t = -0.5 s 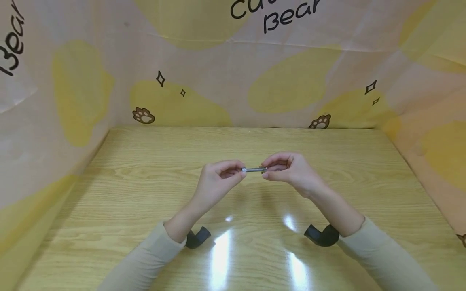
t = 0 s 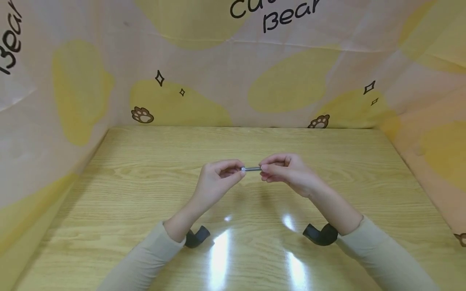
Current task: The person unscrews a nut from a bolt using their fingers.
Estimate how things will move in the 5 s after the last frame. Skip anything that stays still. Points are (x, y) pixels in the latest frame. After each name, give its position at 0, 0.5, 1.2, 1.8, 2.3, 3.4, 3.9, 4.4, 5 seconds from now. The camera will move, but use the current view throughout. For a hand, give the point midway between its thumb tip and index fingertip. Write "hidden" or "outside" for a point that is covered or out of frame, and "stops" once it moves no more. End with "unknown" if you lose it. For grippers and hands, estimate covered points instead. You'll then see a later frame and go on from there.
silver metal bolt: (252, 169) (252, 169) (252, 169) (256, 169) (255, 168) (247, 169) (244, 171) (242, 174) (241, 181)
small metal nut: (262, 168) (264, 169) (264, 168) (269, 168) (268, 167) (273, 165) (278, 167) (280, 168) (276, 178)
left hand: (243, 171) (242, 172) (242, 171) (246, 171) (245, 170) (237, 174) (234, 178) (232, 179) (233, 183)
right hand: (259, 168) (258, 167) (258, 166) (260, 164) (263, 168) (270, 167) (275, 169) (275, 170) (273, 180)

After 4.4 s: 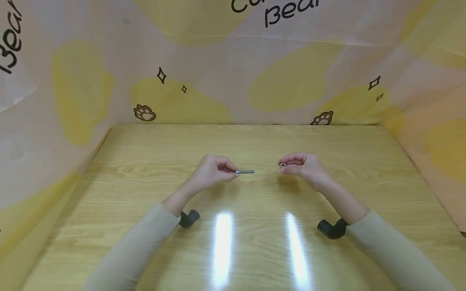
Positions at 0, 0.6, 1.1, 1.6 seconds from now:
silver metal bolt: (244, 171) (243, 179) stops
small metal nut: (282, 166) (278, 175) stops
right hand: (277, 168) (275, 177) (273, 180) (272, 181)

